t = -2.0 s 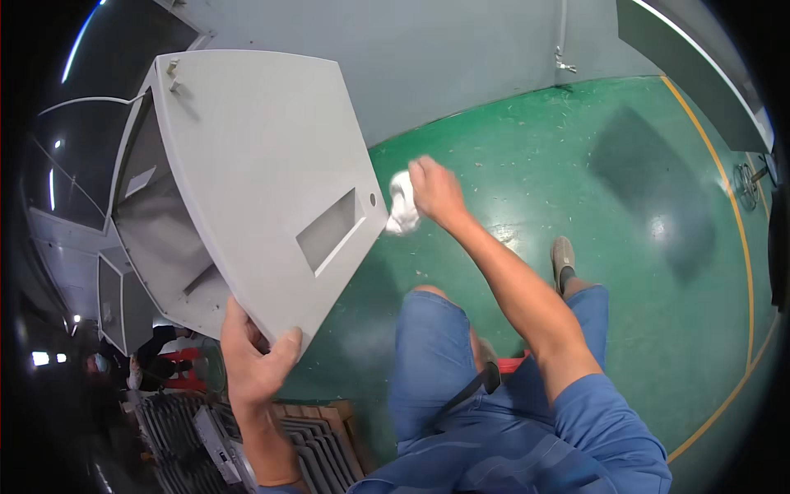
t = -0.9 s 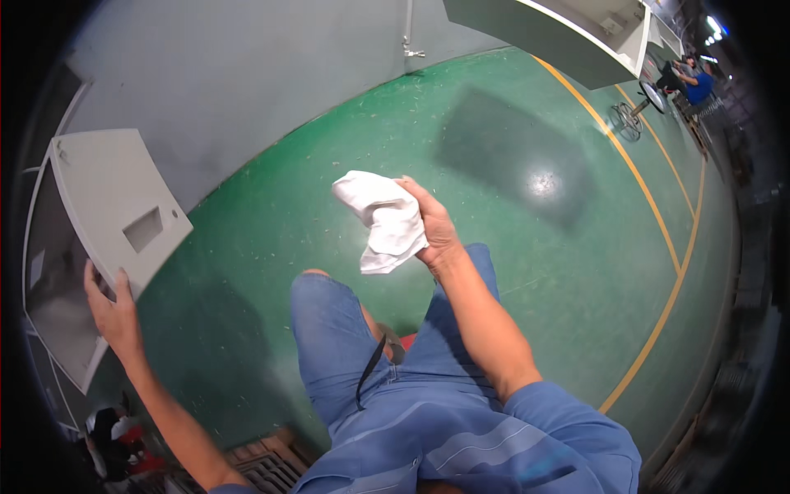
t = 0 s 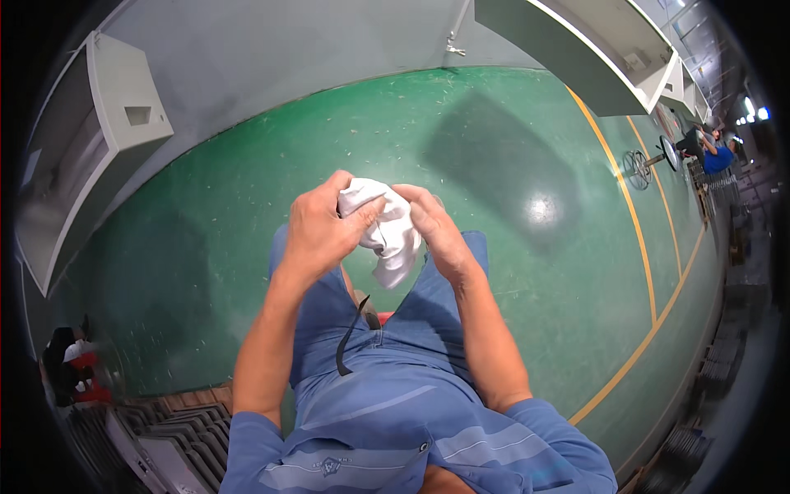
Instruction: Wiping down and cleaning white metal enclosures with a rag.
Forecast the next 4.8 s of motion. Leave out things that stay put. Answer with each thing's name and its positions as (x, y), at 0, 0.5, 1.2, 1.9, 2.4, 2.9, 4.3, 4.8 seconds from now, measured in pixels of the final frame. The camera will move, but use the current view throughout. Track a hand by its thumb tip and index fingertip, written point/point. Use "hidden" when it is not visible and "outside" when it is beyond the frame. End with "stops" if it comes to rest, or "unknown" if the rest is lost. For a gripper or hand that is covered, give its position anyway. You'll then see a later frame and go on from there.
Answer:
white rag: (385, 227) (375, 234) (411, 171) (402, 198) (394, 227) (387, 247) (365, 226) (329, 153)
white metal enclosure: (586, 47) (586, 47) (586, 47) (586, 47) (586, 47) (586, 47) outside outside
left hand: (380, 204)/(362, 196) (356, 167)/(353, 171) (407, 219)/(404, 210) (400, 206)/(394, 188) (379, 226)/(383, 219) (376, 238)/(381, 231) (363, 220)/(361, 216) (307, 135)/(317, 139)
right hand: (407, 207)/(395, 190) (395, 222)/(376, 217) (425, 192)/(427, 182) (432, 195)/(429, 202) (425, 231)/(423, 233) (424, 237)/(426, 224) outside (393, 6)/(419, 19)

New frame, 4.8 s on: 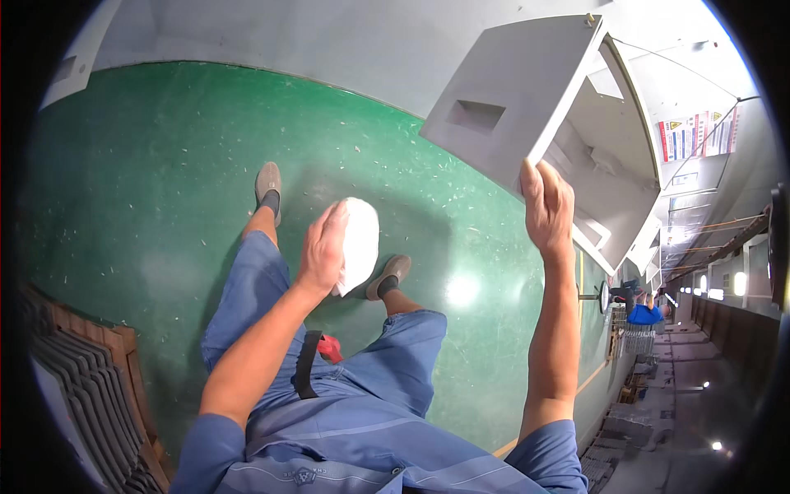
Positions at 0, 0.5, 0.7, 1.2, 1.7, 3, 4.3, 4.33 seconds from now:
white rag: (357, 245) (483, 184) (469, 196) (457, 180) (495, 223) (492, 141) (318, 189) (319, 215)
white metal enclosure: (562, 136) (544, 142) (538, 141) (538, 141) (534, 145) (512, 149) (498, 198) (494, 201)
left hand: (347, 214)/(350, 215) (499, 184)/(484, 192) (469, 178)/(457, 184) (450, 170)/(444, 163) (487, 228)/(481, 219) (497, 162)/(484, 145) (322, 145)/(318, 138) (321, 177)/(317, 166)
right hand: (527, 165)/(530, 185) (535, 241)/(541, 258) (524, 242)/(534, 262) (518, 210)/(530, 234) (516, 237)/(528, 257) (512, 322)/(526, 340) (507, 390)/(528, 387) (500, 396)/(523, 389)

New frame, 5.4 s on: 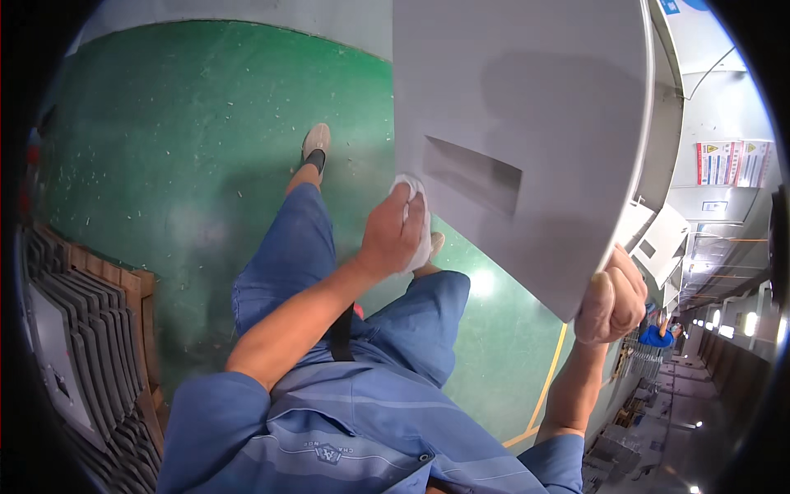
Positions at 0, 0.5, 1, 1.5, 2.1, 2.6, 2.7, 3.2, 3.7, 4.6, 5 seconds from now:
white rag: (416, 220) (367, 204) (311, 180) (348, 70) (286, 114) (293, 185) (278, 194) (129, 178) (318, 240) (448, 222) (371, 223)
white metal enclosure: (543, 142) (511, 151) (412, 99) (391, 55) (346, 36) (336, 85) (318, 113) outside outside outside outside
left hand: (420, 200)/(415, 202) (346, 168)/(347, 173) (346, 183)/(337, 186) (407, 97)/(386, 82) (271, 87)/(267, 94) (264, 150)/(269, 149) (251, 159)/(258, 158) (108, 182)/(91, 133) (210, 370)/(178, 95) (469, 141)/(453, 82) outside/(279, 5)
right hand: (585, 271)/(593, 290) (542, 277)/(564, 295) (471, 207)/(507, 253) (498, 199)/(512, 239) (425, 217)/(480, 275) (394, 274)/(462, 315) (363, 283)/(438, 317) (207, 186)/(291, 205) (246, 173)/(263, 150) (449, 244)/(447, 222) (379, 232)/(391, 200)

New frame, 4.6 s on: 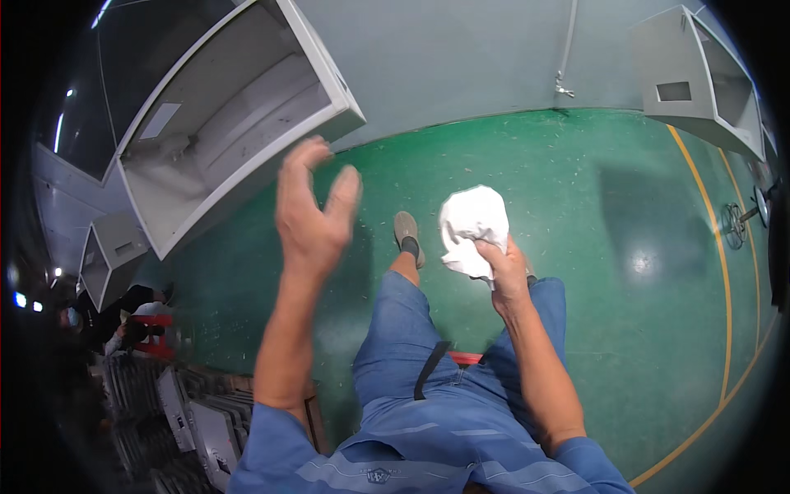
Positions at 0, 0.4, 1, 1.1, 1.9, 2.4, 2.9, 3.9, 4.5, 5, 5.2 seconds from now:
white rag: (473, 230) (427, 265) (312, 164) (353, 157) (290, 167) (277, 176) (188, 157) (258, 185) (274, 272) (483, 236) (488, 227)
white metal enclosure: (228, 130) (233, 138) (269, 114) (272, 120) (224, 146) (216, 155) (213, 141) (179, 161) (180, 165) (194, 157) (211, 158)
left hand: (356, 175)/(326, 154) (257, 154)/(258, 171) (270, 192)/(253, 175) (281, 205)/(255, 185) (234, 231)/(218, 212) (224, 237)/(209, 222) (213, 228)/(200, 213) (179, 226)/(186, 210) (164, 205)/(167, 200) (224, 194)/(207, 183) (400, 252)/(400, 234)
right hand: (482, 247)/(477, 230) (434, 268)/(438, 239) (309, 185)/(311, 170) (345, 166)/(348, 162) (294, 152)/(295, 159) (288, 160)/(292, 158) (202, 164)/(205, 155) (261, 177)/(267, 183) (277, 258)/(276, 256) (504, 242)/(489, 221) (506, 238)/(494, 214)

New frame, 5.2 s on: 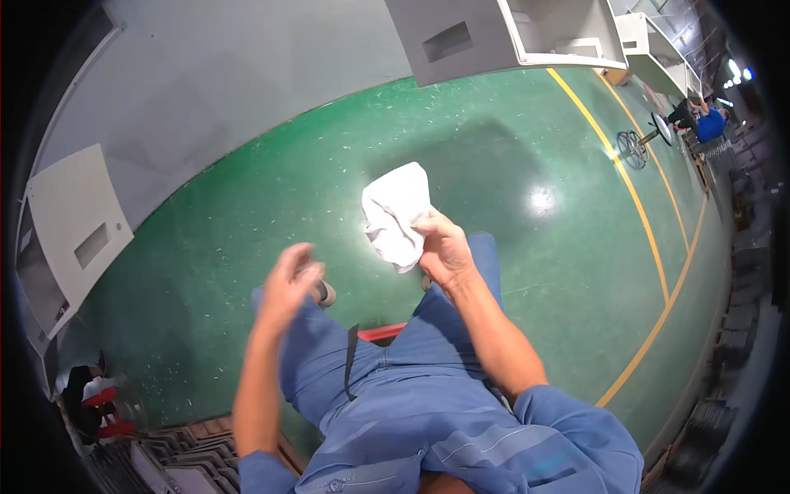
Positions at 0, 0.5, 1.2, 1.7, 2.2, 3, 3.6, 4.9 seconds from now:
white rag: (396, 215) (374, 216) (338, 175) (411, 42) (361, 103) (353, 46) (342, 122) (476, 284)
white metal enclosure: (504, 35) (504, 35) (458, 0) (446, 18) (443, 38) (432, 28) (402, 47) (286, 59)
left hand: (307, 266)/(301, 244) (376, 228)/(384, 215) (332, 167)/(338, 163) (416, 49)/(406, 67) (357, 101)/(365, 108) (340, 38)/(351, 47) (349, 130)/(344, 132) (454, 295)/(450, 257)
right hand: (419, 223)/(399, 198) (389, 225)/(388, 214) outside/(457, 20) (433, 3)/(439, 36) (431, 30)/(427, 57) (418, 45)/(429, 81) (434, 65)/(449, 105) (507, 317)/(462, 270)

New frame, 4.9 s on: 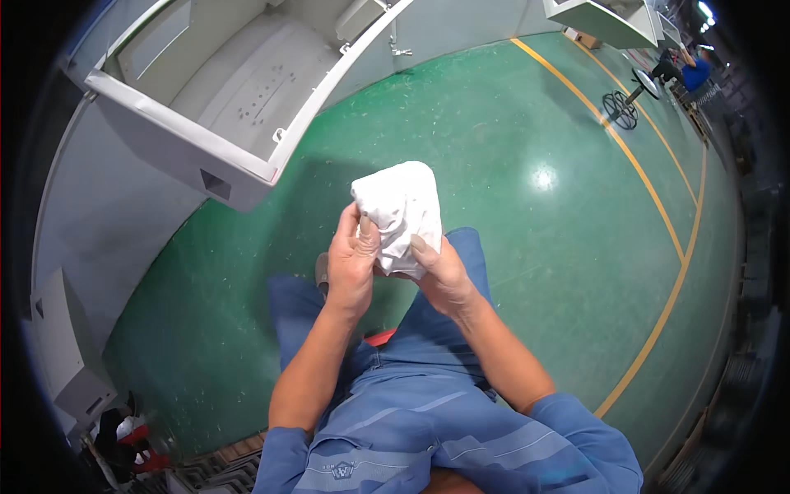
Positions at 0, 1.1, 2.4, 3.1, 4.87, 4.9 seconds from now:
white rag: (400, 215) (402, 265) (406, 235) (368, 151) (206, 151) (182, 138)
white metal enclosure: (235, 86) (247, 58) (211, 119) (215, 189) (176, 163) (176, 163)
left hand: (372, 219)/(380, 199) (247, 176)/(241, 131) (298, 178)/(295, 172) (244, 355)/(236, 345) (212, 289)/(213, 299) (212, 290)/(214, 300)
right hand: (426, 235)/(397, 212) (404, 261)/(398, 254) (437, 214)/(408, 210) (354, 160)/(360, 152) (285, 104)/(279, 95) (268, 102)/(267, 88)

